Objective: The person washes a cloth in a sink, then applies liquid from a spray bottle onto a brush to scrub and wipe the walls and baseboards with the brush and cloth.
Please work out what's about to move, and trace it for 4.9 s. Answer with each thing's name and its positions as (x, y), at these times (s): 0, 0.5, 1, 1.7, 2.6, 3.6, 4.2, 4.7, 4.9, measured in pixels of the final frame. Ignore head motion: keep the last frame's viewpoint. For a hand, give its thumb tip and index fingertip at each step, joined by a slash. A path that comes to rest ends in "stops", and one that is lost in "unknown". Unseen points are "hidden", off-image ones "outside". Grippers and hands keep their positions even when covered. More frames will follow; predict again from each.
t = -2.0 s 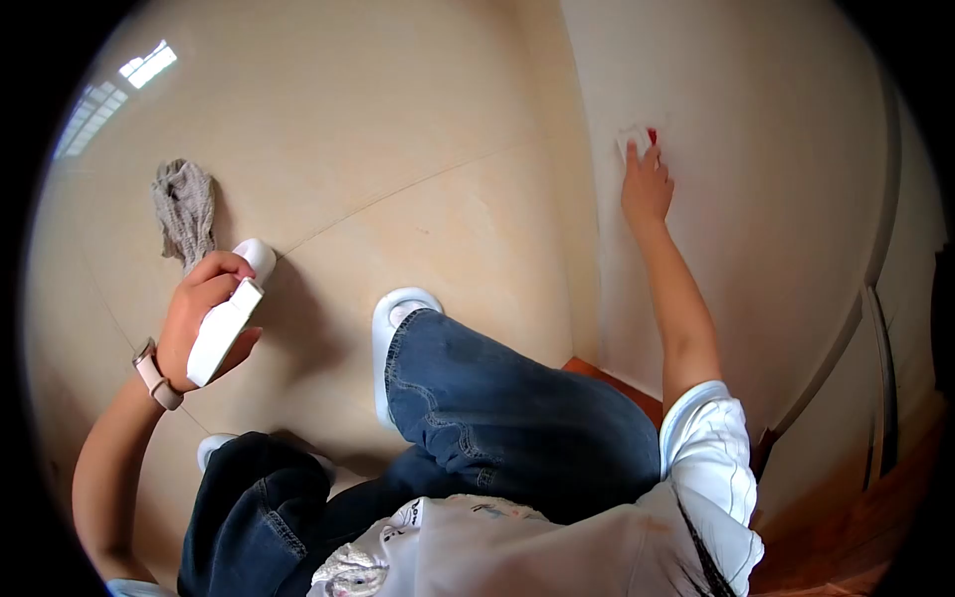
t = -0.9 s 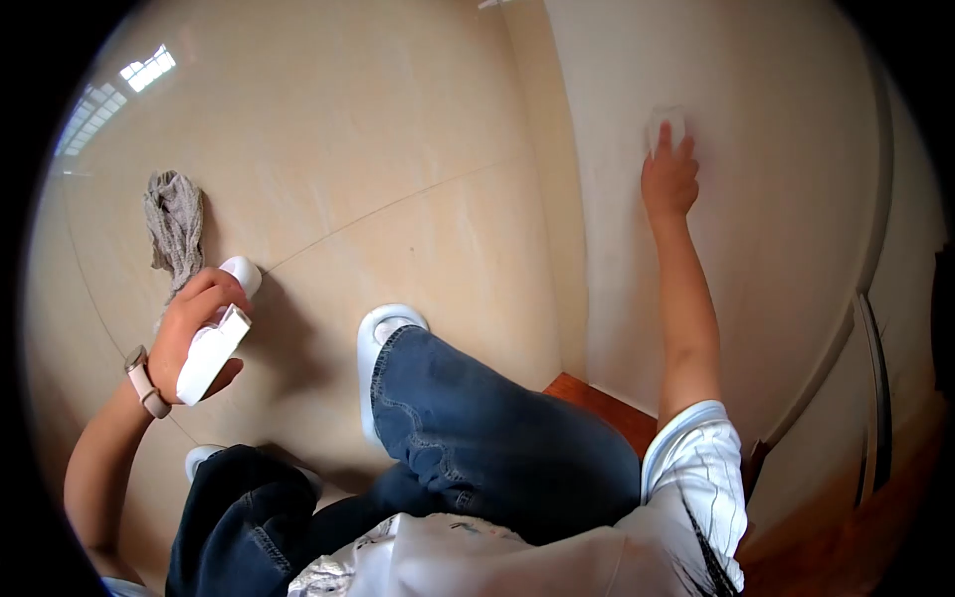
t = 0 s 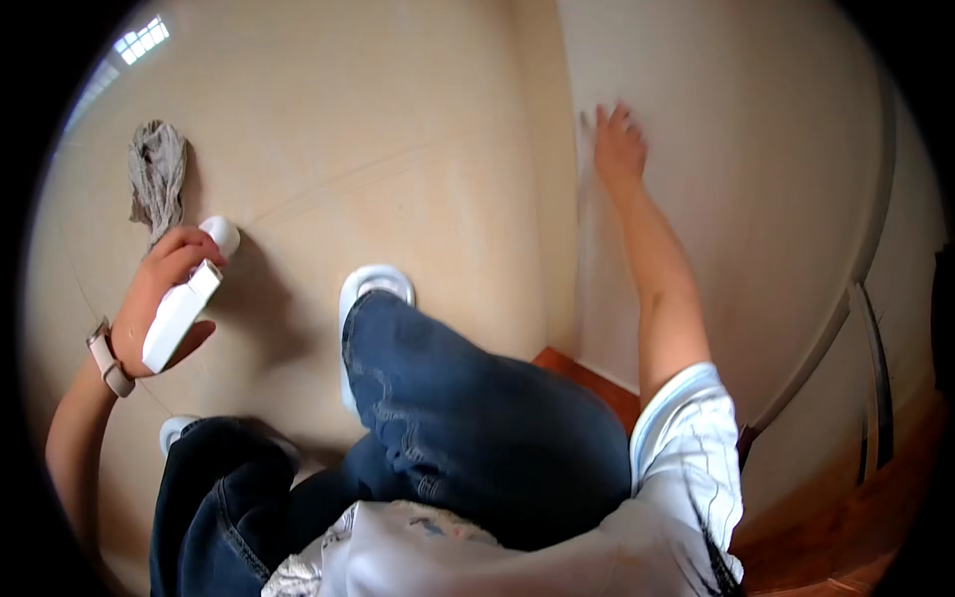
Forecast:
red and white scrub brush: (609, 124) (579, 143) (614, 102) (599, 103) (621, 113) (581, 123) (570, 91) (576, 81) (596, 85)
left hand: (201, 328)/(214, 264) (213, 335)/(216, 277) (210, 338)/(213, 292) (220, 351)/(217, 296) (214, 353)/(220, 295) (216, 363)/(226, 303) (212, 347)/(216, 311) (219, 336)/(209, 309) (227, 336)/(212, 310)
right hand: (608, 136)/(609, 112) (588, 153)/(583, 131) (603, 130)/(600, 108) (596, 127)/(597, 107) (614, 121)/(619, 101) (583, 132)/(580, 111) (576, 102)/(572, 82) (577, 101)/(577, 78) (595, 98)/(594, 74)

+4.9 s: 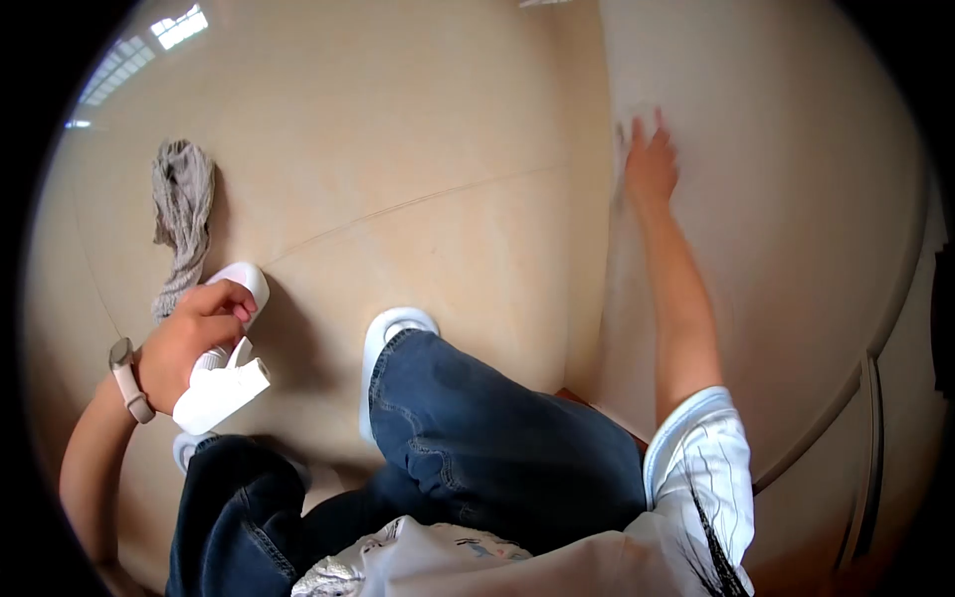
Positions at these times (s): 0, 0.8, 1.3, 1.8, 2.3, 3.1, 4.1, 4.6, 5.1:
red and white scrub brush: (642, 133) (603, 125) (612, 201) (593, 71) (620, 209) (619, 180) (598, 78) (676, 143) (630, 182)
left hand: (242, 383)/(228, 354) (231, 383)/(218, 354) (226, 378)/(216, 353) (229, 370)/(221, 345) (232, 384)/(225, 354) (229, 396)/(221, 359) (227, 375)/(220, 350) (209, 364)/(221, 348) (208, 361)/(218, 346)
right hand: (641, 147)/(640, 121) (589, 153)/(599, 121) (599, 228)/(612, 195) (580, 90)/(594, 63) (606, 233)/(623, 197) (592, 190)/(626, 172) (578, 106)/(602, 78) (642, 171)/(658, 140) (634, 202)/(626, 173)

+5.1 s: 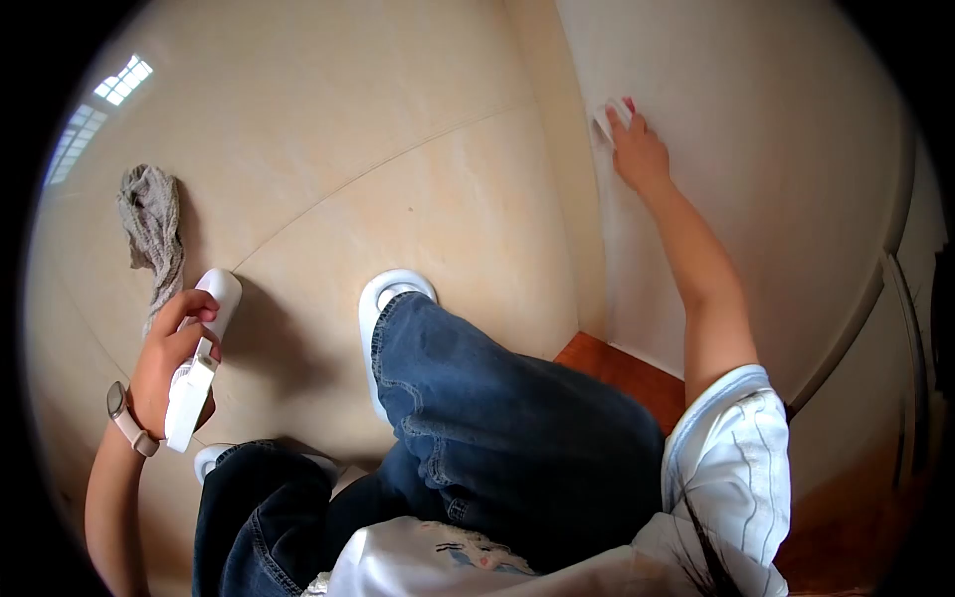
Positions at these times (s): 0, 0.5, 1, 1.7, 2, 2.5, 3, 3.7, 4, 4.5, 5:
red and white scrub brush: (615, 119) (647, 101) (658, 125) (637, 125) (628, 124) (662, 76) (612, 89) (627, 99) (632, 99) (687, 85) (695, 104)
left hand: (200, 374)/(206, 358) (206, 380)/(206, 355) (200, 372)/(204, 358) (202, 379)/(205, 363) (211, 370)/(210, 366) (222, 389)/(220, 369) (228, 402)/(222, 365) (214, 394)/(216, 369) (223, 401)/(220, 367) (218, 395)/(218, 368) (234, 405)/(218, 369)
right hand: (621, 139)/(609, 110) (642, 119)/(641, 86) (658, 143)/(658, 108) (635, 128)/(636, 94) (619, 139)/(618, 105) (651, 100)/(648, 68) (612, 111)/(607, 72) (638, 123)/(622, 92) (633, 117)/(624, 86) (680, 107)/(684, 76) (673, 122)/(685, 86)

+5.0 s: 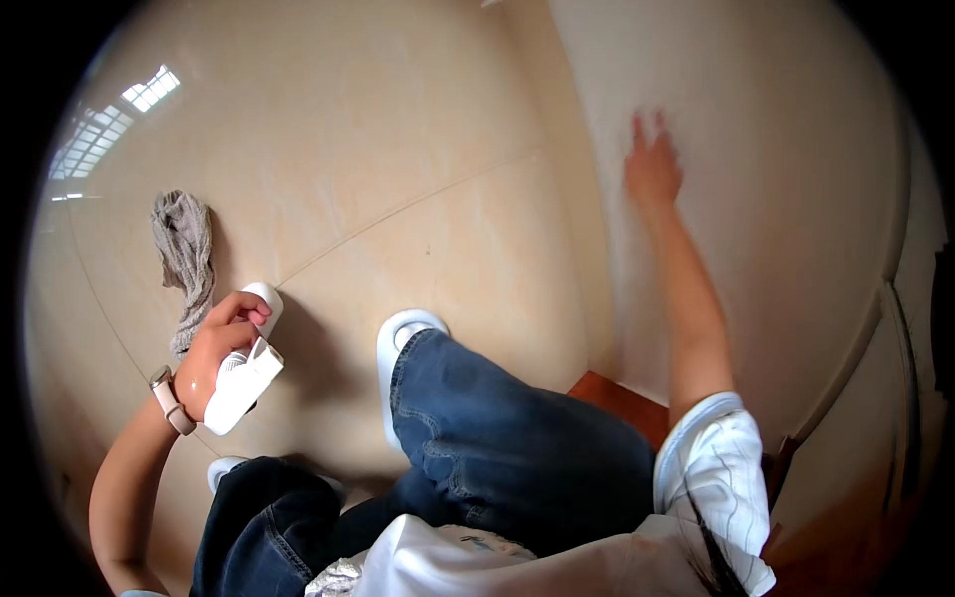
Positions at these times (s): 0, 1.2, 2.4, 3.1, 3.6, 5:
red and white scrub brush: (646, 131) (585, 145) (561, 72) (584, 226) (555, 41) (575, 100)
right hand: (629, 150)/(636, 117) (575, 171)/(584, 133) (549, 92)/(562, 60) (575, 253)/(585, 213) (537, 55)/(556, 30) (575, 114)/(571, 82)

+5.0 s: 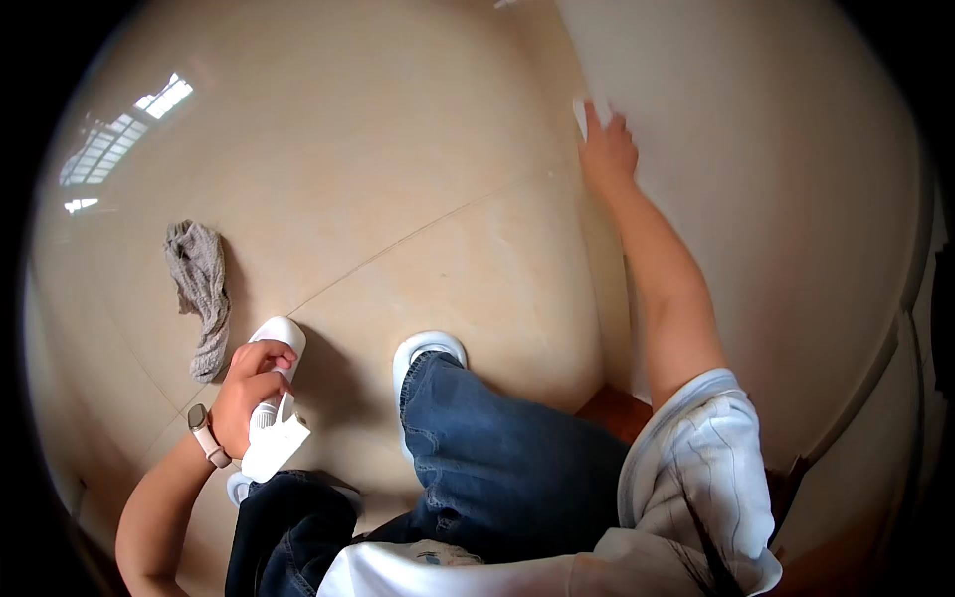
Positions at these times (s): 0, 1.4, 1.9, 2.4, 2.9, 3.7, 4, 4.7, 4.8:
red and white scrub brush: (594, 119) (691, 160) (645, 145) (681, 167) (624, 199) (668, 177) (649, 205) (648, 219) (684, 179)
right hand: (593, 134)/(590, 100) (670, 164)/(677, 128) (642, 141)/(634, 107) (666, 170)/(682, 134) (620, 205)/(618, 167) (649, 183)/(662, 145) (632, 214)/(631, 178) (632, 224)/(640, 187) (657, 189)/(674, 150)

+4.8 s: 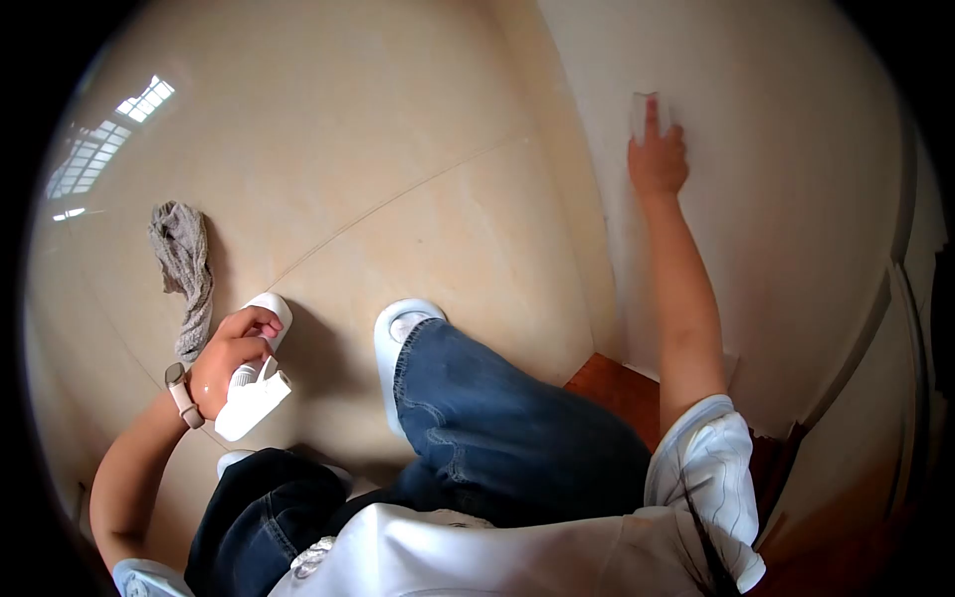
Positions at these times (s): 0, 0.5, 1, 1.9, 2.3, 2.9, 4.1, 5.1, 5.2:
red and white scrub brush: (651, 116) (632, 122) (563, 130) (286, 247) stops
gray cloth: (182, 267) (182, 267) (182, 267) (184, 262) (178, 252) (140, 238) (129, 189) (144, 193) (123, 181)
left hand: (272, 392)/(263, 369) (273, 391)/(262, 371) (268, 388)/(262, 362) (195, 293)/(163, 244) (175, 240)/(178, 233) unknown
right hand: (634, 143)/(648, 103) (632, 140)/(620, 107) (559, 156)/(579, 119) (342, 210)/(348, 204) (266, 252)/(262, 224) (261, 275)/(269, 256) (224, 102)/(224, 76) (253, 88)/(243, 52) (262, 89)/(250, 60)

